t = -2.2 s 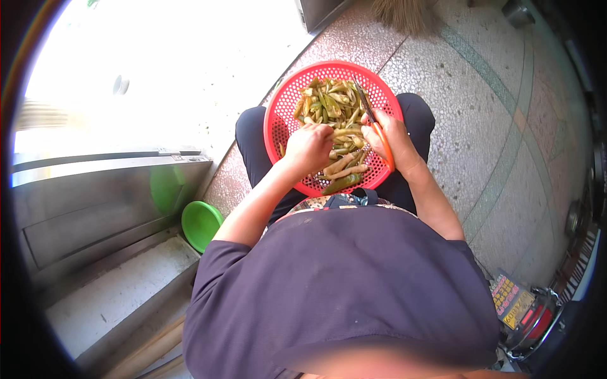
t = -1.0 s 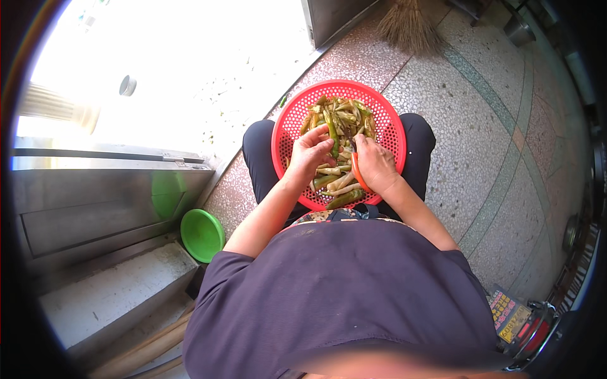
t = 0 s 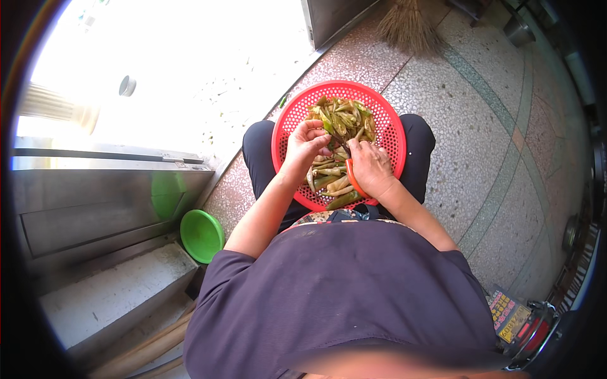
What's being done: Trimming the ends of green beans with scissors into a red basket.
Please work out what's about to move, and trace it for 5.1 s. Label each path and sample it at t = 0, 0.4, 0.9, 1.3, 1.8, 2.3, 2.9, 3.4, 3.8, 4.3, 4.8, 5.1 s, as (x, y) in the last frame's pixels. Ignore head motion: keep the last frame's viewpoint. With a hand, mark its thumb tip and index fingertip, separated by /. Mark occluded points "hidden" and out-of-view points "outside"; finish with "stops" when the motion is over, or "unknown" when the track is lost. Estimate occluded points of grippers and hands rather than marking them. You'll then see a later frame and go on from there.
orange-handled scissors: (348, 156) (347, 156) (353, 151) (346, 158) (346, 158) (350, 157) (348, 157) (362, 147) (364, 147) (360, 149) (343, 155) (341, 158)
pale yellowish tapered pod: (310, 179) (310, 179) (310, 179) (310, 179) (310, 179) (310, 179) (310, 179) (310, 179) (314, 166) (318, 149) (322, 132) (328, 134)
left hand: (328, 136)/(325, 125) (334, 139)/(332, 134) (334, 147)/(335, 142) (329, 141)/(329, 133) (331, 144)/(329, 140) (320, 135)/(320, 140) (320, 140)/(320, 139) (236, 93)/(208, 83) (310, 175)/(315, 168) (324, 179)/(322, 175) (314, 139)/(313, 127) (331, 149)/(332, 145)
right hand: (355, 154)/(355, 147) (354, 154)/(354, 147) (356, 154)/(357, 150) (351, 158)/(353, 150) (351, 160)/(353, 156) (353, 161)/(356, 155) (353, 161)/(354, 152) (359, 151)/(363, 145) (363, 152)/(364, 144) (356, 155)/(358, 144) (343, 165)/(345, 154) (345, 157)/(347, 146)

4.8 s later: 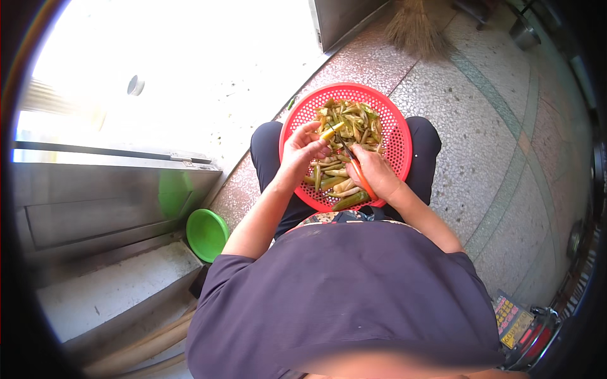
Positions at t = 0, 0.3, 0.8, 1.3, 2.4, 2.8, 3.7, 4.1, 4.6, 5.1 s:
orange-handled scissors: (351, 156) (348, 160) (355, 159) (350, 162) (353, 157) (382, 138) (355, 158) stops
left hand: (322, 141)/(321, 128) (339, 151)/(339, 146) (334, 147)/(337, 142) (333, 146)/(333, 144) (331, 139)/(331, 143) (249, 104)/(240, 86) (334, 144)/(334, 141) (340, 151)/(342, 148) (335, 144)/(337, 146) (329, 138)/(331, 138)
right hand: (350, 167)/(352, 156) (353, 159)/(355, 148) (357, 165)/(358, 160) (356, 160)/(358, 154) (352, 164)/(355, 160) (375, 142)/(377, 138) (356, 160)/(359, 150) (351, 166)/(355, 158) (355, 160)/(358, 152) (359, 158)/(360, 152)

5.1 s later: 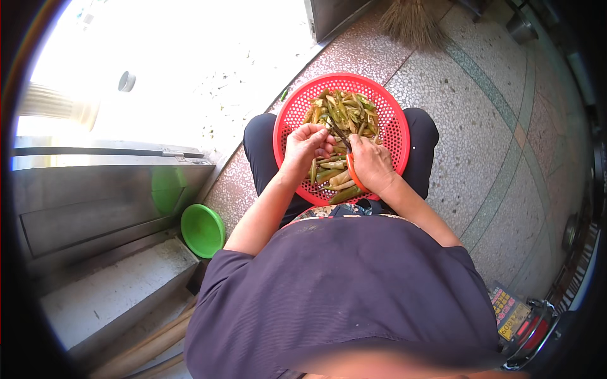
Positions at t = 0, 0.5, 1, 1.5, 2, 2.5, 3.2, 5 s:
orange-handled scissors: (349, 151) (347, 153) (351, 147) (372, 134) (370, 145) (348, 151) stops
short pale yellow pod: hidden hidden hidden hidden (318, 115) (328, 132) (328, 127) (329, 120)
left hand: (324, 130)/(326, 130) (324, 128)/(326, 130) (317, 124)/(320, 125) (334, 162)/(336, 157) (321, 124)/(318, 114) (329, 135)/(329, 131) (329, 134)/(332, 133) (322, 131)/(323, 129)
right hand: (355, 150)/(356, 144) (350, 159)/(352, 148) (353, 151)/(355, 147) (364, 139)/(369, 132) (362, 150)/(366, 143) (352, 150)/(352, 137) (352, 152)/(353, 145) (353, 149)/(354, 145)

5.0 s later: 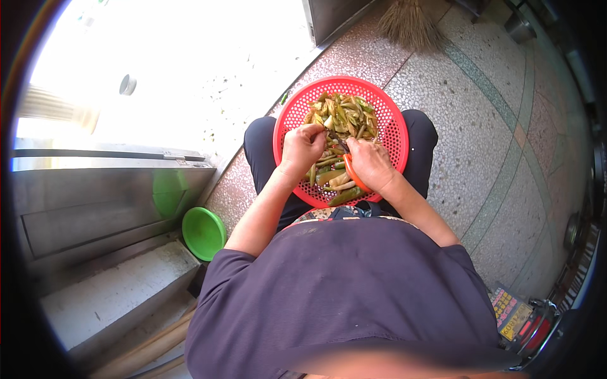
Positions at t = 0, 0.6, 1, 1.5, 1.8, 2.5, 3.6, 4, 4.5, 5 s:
orange-handled scissors: (346, 153) (367, 138) (363, 142) (349, 153) (346, 153) (344, 155) (347, 154) (350, 151) (352, 153) (368, 140)
straight olive green pod: (313, 174) (313, 174) (314, 152) (316, 124) (331, 127) (326, 128) (324, 129) (318, 126) hidden hidden
pale green tapered pod: hidden hidden hidden (323, 168) (323, 168) (323, 168) (323, 168) (323, 168) (323, 168) (310, 140)
left hand: (321, 134)/(322, 132) (251, 107)/(246, 96) (318, 167)/(311, 159) (320, 143)/(317, 125) (336, 150)/(332, 135) (334, 147)/(335, 144) (328, 133)/(332, 131) (319, 127)/(323, 132) (318, 129)/(321, 135) (327, 156)/(318, 156)
right hand: (352, 152)/(353, 147) (362, 142)/(367, 140) (357, 146)/(360, 141) (350, 156)/(350, 144) (351, 151)/(354, 144) (349, 155)/(353, 146) (352, 152)/(353, 147) (348, 159)/(351, 152) (348, 156)/(350, 155) (359, 146)/(361, 143)

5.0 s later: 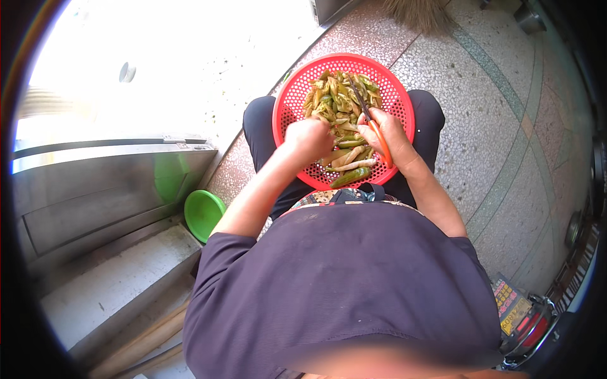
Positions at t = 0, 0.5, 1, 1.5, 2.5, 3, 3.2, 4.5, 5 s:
orange-handled scissors: (371, 120) (356, 136) (348, 133) (348, 132) (349, 135) stops
pale green tapered pod: (310, 120) (294, 88) (332, 114) (332, 117) (328, 115) (326, 108) (328, 113) (320, 106) (321, 111)
left hand: (329, 136)/(319, 136) (298, 102)/(294, 100) (337, 126)/(339, 112) (336, 129)/(340, 129) (332, 127)/(337, 121) (333, 126)/(337, 125) (332, 124)/(337, 121) (320, 108)/(322, 109) (323, 114)/(325, 118)
right hand: (362, 126)/(364, 124) (349, 144)/(351, 136) (350, 133)/(354, 123) (351, 133)/(357, 123) (354, 135)/(356, 130) (351, 138)/(355, 128) (351, 139)/(354, 134) (357, 134)/(357, 126) (351, 146)/(352, 140)

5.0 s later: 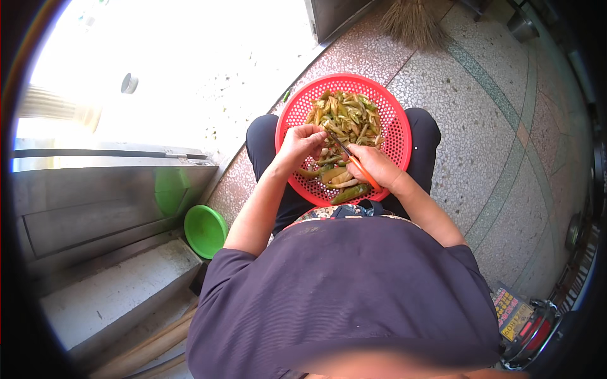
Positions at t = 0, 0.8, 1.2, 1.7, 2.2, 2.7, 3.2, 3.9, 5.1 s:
orange-handled scissors: (350, 155) (369, 139) (379, 136) (389, 136) (370, 144) (355, 146) (356, 151) stops
long yellow-green pod: hidden (350, 162) (346, 148) (341, 129) (335, 109) (344, 130) (338, 122) (332, 123) (332, 129)
left hand: (324, 132)/(326, 137) (237, 92)/(217, 76) (358, 165)/(351, 162) (361, 176)/(364, 170) (339, 130)/(341, 127) (348, 149)/(341, 127) (339, 140)/(337, 132) (332, 134)/(332, 127) (332, 134)/(330, 128)
right hand: (351, 164)/(352, 158) (361, 149)/(362, 146) (368, 144)/(369, 139) (375, 143)/(376, 139) (366, 147)/(368, 136) (356, 147)/(362, 140) (359, 149)/(361, 140) stops

